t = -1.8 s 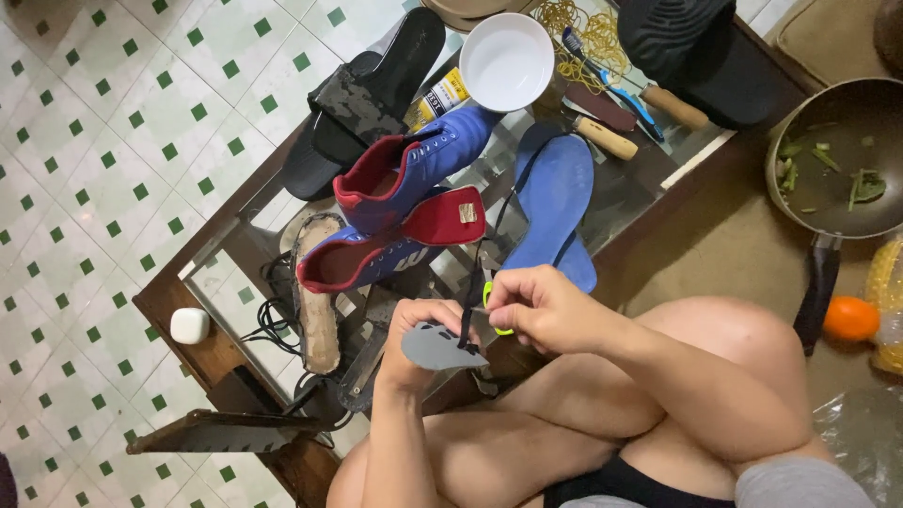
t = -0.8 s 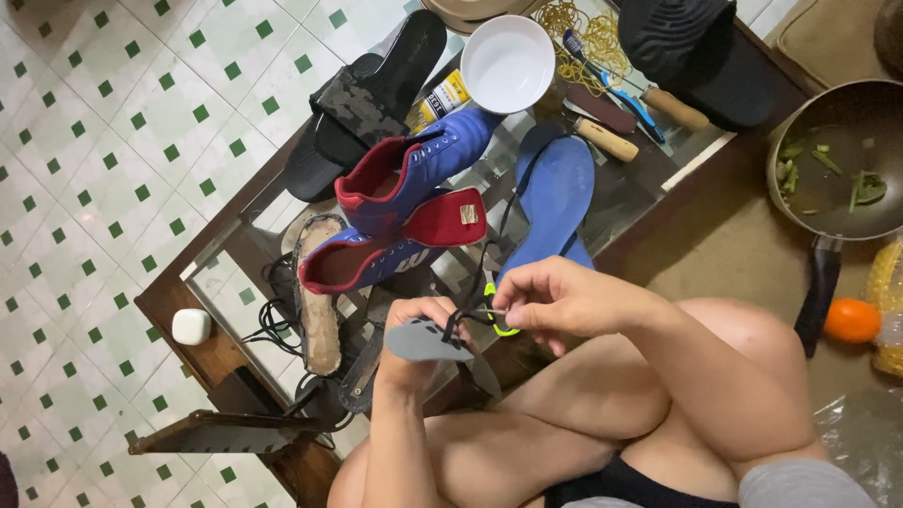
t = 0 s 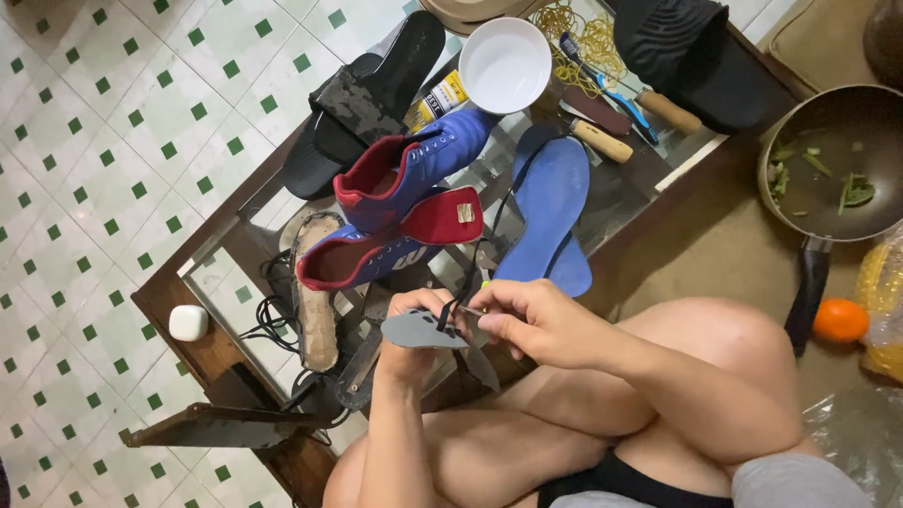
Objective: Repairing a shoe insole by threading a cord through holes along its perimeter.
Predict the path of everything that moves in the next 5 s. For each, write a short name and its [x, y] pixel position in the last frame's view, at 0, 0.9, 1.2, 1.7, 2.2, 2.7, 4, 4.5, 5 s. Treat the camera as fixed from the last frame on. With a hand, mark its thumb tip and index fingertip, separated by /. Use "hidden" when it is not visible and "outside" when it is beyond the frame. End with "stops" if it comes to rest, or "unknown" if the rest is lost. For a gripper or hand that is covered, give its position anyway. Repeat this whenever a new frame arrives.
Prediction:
gray perforated shoe insole: [429, 333] [446, 314] [452, 324] [438, 330] [446, 321] [451, 315] [449, 310] [454, 319] [453, 322]
black cord: [470, 275] [449, 292] [443, 296] [445, 355] [461, 341] [475, 260] [460, 271] [464, 270] [474, 267]
left hand: [438, 331]/[445, 326] [455, 324]/[460, 312] [457, 322]/[453, 311] [446, 330]/[443, 317] [453, 322]/[450, 307] [457, 312]/[454, 301] stops
right hand: [482, 320]/[469, 322] [479, 322]/[460, 323] [471, 323]/[455, 330] [476, 327]/[466, 323] [480, 308]/[478, 315] [501, 266]/[497, 267] [485, 316]/[477, 296] [491, 298]/[487, 297] [495, 273]/[490, 268]

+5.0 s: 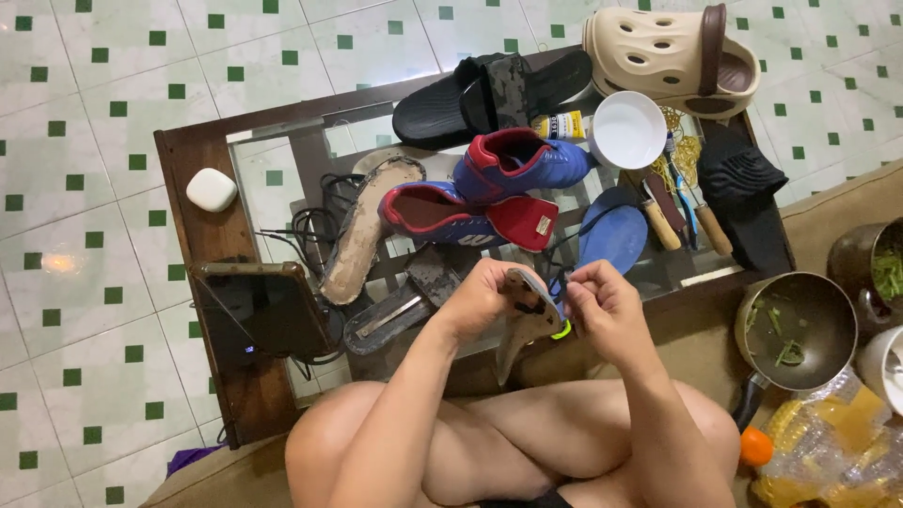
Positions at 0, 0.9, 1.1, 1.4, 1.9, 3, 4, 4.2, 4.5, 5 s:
gray perforated shoe insole: [531, 310] [526, 292] [530, 294] [529, 298] [516, 299] [524, 311] stops
black cord: [553, 274] [552, 271] [552, 274] [548, 281] [547, 277] [553, 280] [552, 285] [551, 285] [551, 290] [560, 291]
right hand: [572, 287]/[568, 281] [566, 320]/[561, 295] [564, 319]/[559, 294] [557, 315]/[553, 296] [560, 317]/[554, 305] [557, 319]/[551, 307] [563, 322]/[548, 304] [560, 320]/[548, 306] [561, 314]/[558, 302] [573, 288]/[574, 276]

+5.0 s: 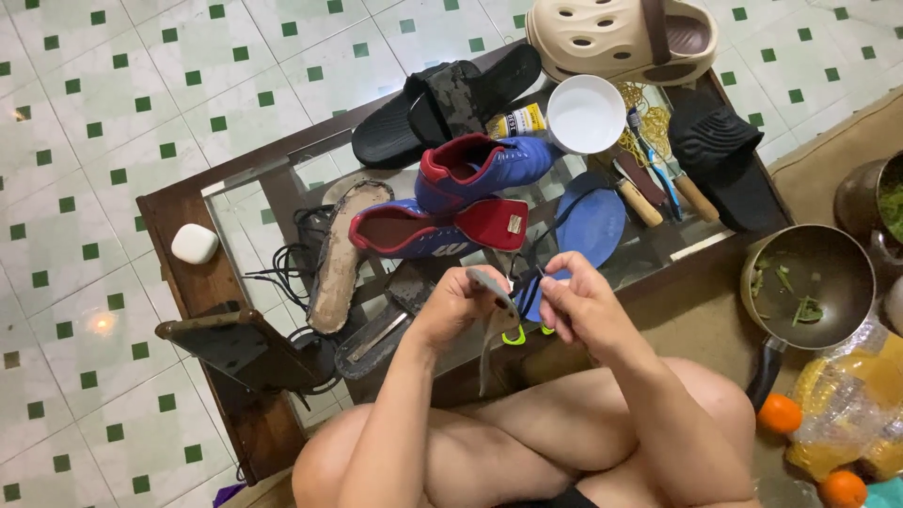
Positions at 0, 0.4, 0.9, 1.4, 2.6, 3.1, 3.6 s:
gray perforated shoe insole: [495, 308] [501, 295] [493, 290] [498, 294] [507, 304] [487, 291] [446, 284]
black cord: [532, 286] [538, 288] [528, 281] [533, 278] [538, 276] [529, 296] [510, 305]
left hand: [507, 299]/[512, 290] [506, 276]/[503, 271] [504, 278]/[499, 276] [506, 284]/[500, 283] [516, 287]/[512, 281] [490, 271]/[484, 262] [456, 262]/[448, 255]
right hand: [544, 282]/[544, 270] [574, 284]/[564, 265] [532, 305]/[523, 281] [528, 297]/[522, 271] [526, 295]/[525, 267] [559, 278]/[557, 246] [558, 273]/[561, 275]

